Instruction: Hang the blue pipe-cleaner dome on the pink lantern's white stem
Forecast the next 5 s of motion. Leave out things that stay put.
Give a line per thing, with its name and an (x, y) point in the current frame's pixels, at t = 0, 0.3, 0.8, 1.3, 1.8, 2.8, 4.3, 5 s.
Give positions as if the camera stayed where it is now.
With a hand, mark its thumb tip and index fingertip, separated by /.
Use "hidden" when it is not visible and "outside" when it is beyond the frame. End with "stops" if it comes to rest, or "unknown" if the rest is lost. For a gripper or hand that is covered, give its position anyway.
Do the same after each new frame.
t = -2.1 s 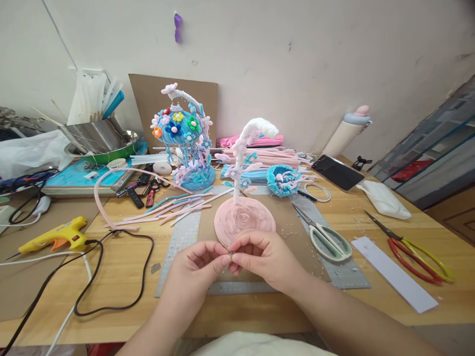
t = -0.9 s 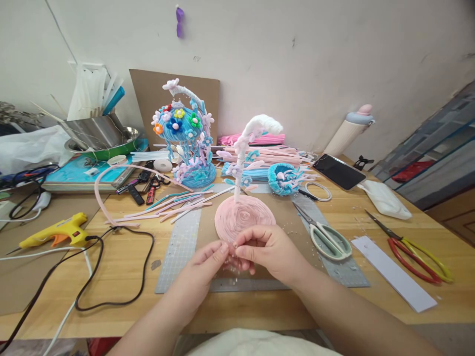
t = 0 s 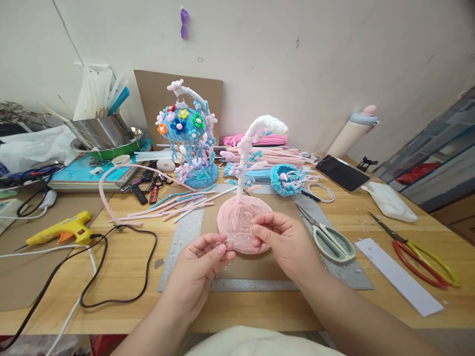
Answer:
thin pearl bead strands: (239, 240) (239, 245) (239, 247) (238, 247) (243, 248) (246, 249) (245, 263) (245, 259)
left hand: (229, 244)/(224, 239) (225, 242)/(221, 239) (226, 244)/(223, 242) (227, 242)/(220, 245) (241, 259)/(237, 254) (241, 266)/(243, 259) (249, 263)/(265, 283) (240, 263)/(252, 291)
right hand: (250, 227)/(252, 225) (250, 228)/(253, 225) (249, 229)/(251, 228) (250, 230)/(252, 228) (252, 229)/(253, 227) (255, 227)/(256, 225) (242, 248)/(245, 245) (249, 237)/(251, 234)

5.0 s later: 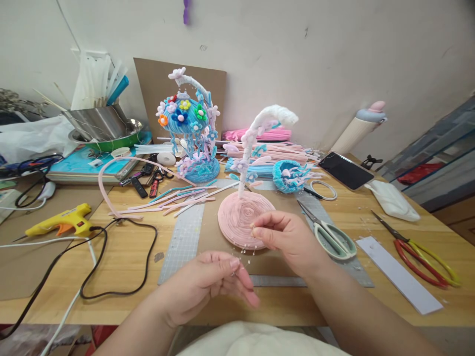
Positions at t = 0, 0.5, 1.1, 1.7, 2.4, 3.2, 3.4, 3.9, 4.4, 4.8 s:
thin pearl bead strands: (247, 254) (243, 259) (249, 236) (250, 259) (249, 254) (245, 249) (245, 249) (244, 259) (242, 266) (242, 264)
left hand: (241, 258)/(254, 287) (239, 270)/(242, 290) (224, 248)/(224, 250) (232, 242)/(236, 245) (248, 243)/(242, 244) (251, 242)/(244, 243) (249, 241)/(243, 245) (249, 248)/(237, 252) (249, 250)/(237, 253) (236, 235)/(247, 248)
right hand: (251, 232)/(253, 229) (250, 243)/(252, 239) (258, 227)/(257, 225) (251, 241)/(252, 239) (246, 241)/(249, 239) (243, 245)/(239, 242) (242, 245)/(237, 243) (244, 248)/(239, 247) (243, 248)/(243, 249) (241, 247)/(243, 250)

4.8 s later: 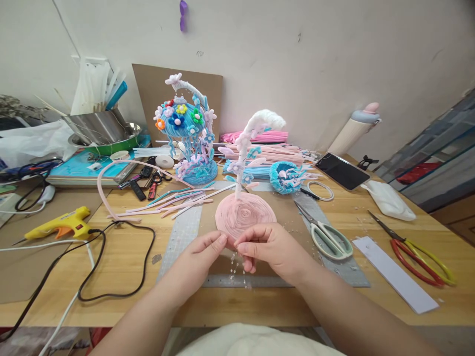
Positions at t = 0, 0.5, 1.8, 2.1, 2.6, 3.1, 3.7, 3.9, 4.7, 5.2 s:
thin pearl bead strands: (236, 264) (238, 262) (237, 241) (239, 243) (237, 243) (240, 267) (236, 265) (236, 249) (233, 242) (233, 245)
left hand: (230, 236)/(242, 248) (241, 253)/(253, 268) (222, 247)/(217, 244) (228, 254)/(220, 251) (226, 255)/(221, 254) (217, 248)/(221, 247) (242, 257)/(251, 272) (239, 249)/(243, 272) (225, 245)/(219, 241) (227, 251)/(219, 245)
right hand: (235, 247)/(237, 250) (238, 242)/(238, 243) (249, 224)/(250, 224) (254, 219)/(253, 219) (254, 220)/(253, 220) (244, 246)/(243, 247) (234, 251)/(236, 251) (239, 239)/(241, 238) (249, 231)/(251, 228) (250, 230)/(252, 227)

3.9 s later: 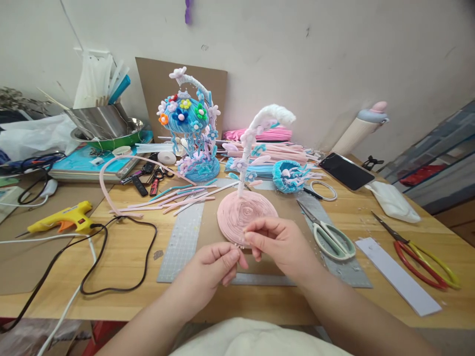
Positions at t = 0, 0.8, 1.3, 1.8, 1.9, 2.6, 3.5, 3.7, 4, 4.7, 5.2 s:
thin pearl bead strands: (240, 246) (236, 239) (237, 243) (245, 241) (246, 241) (233, 247) (226, 260) (225, 260) (227, 262) (224, 261) (225, 266)
left hand: (242, 247)/(246, 270) (228, 243)/(222, 238) (230, 248)/(223, 242) (214, 240)/(217, 240) (219, 246)/(234, 262) (235, 249)/(235, 239) (238, 253)/(231, 264) (235, 251)/(227, 263) (234, 253)/(227, 265) (233, 253)/(223, 263) (231, 260)/(224, 267)
right hand: (243, 236)/(245, 236) (253, 229)/(255, 226) (254, 228)/(256, 225) (249, 230)/(252, 227) (251, 229)/(253, 227) (241, 249)/(243, 246) (229, 253)/(224, 287) (228, 253)/(221, 285) (230, 245)/(224, 289) (227, 253)/(224, 279) (225, 264)/(225, 288)

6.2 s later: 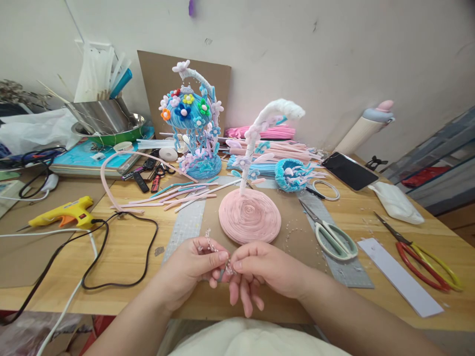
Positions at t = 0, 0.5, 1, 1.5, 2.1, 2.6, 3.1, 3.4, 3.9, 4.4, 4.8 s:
thin pearl bead strands: (226, 263) (225, 263) (223, 265) (223, 267) (222, 270) (220, 266) (216, 254) (218, 248) (223, 239) (228, 237) (233, 240)
left hand: (234, 253)/(225, 263) (231, 260)/(224, 263) (236, 266)/(226, 263) (240, 263)/(225, 263) (237, 266)/(228, 266) (220, 255)/(212, 257) (207, 243)/(200, 245) (210, 241)/(209, 240) (215, 238)/(213, 237) (189, 222)/(186, 215) (229, 240)/(230, 243)
right hand: (230, 268)/(223, 286) (228, 266)/(227, 284) (229, 269)/(232, 285) (231, 273)/(228, 292) (226, 285)/(225, 298) (228, 289)/(232, 306) (230, 270)/(229, 289) (230, 255)/(227, 272) (230, 246)/(227, 259) (232, 239)/(228, 251) (234, 237)/(230, 251)

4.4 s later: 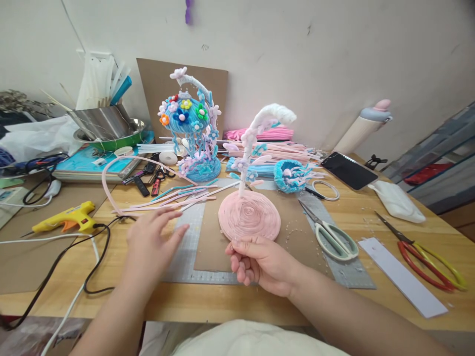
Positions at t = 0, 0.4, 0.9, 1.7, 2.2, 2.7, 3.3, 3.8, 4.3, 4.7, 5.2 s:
thin pearl bead strands: (226, 239) (232, 242) (235, 241) (236, 238) (230, 238) (228, 232) (230, 226) (226, 221) (234, 239) (250, 228) (301, 237)
left hand: (188, 225)/(185, 218) (228, 242)/(229, 245) (229, 193)/(231, 192) (239, 241)/(241, 241) (232, 229)/(226, 232) (225, 221)/(218, 223) (222, 219)/(221, 219) (214, 214)/(213, 215) (237, 235)/(240, 241) (233, 229)/(224, 236) (164, 187)/(156, 194)
right hand: (231, 241)/(227, 253) (233, 239)/(229, 254) (235, 237)/(230, 250) (238, 242)/(235, 269) (232, 243)/(232, 263) (234, 235)/(237, 255) (235, 229)/(236, 247) (234, 231)/(228, 224) (234, 243)/(225, 226) (268, 222)/(266, 234) (308, 243)/(302, 255)

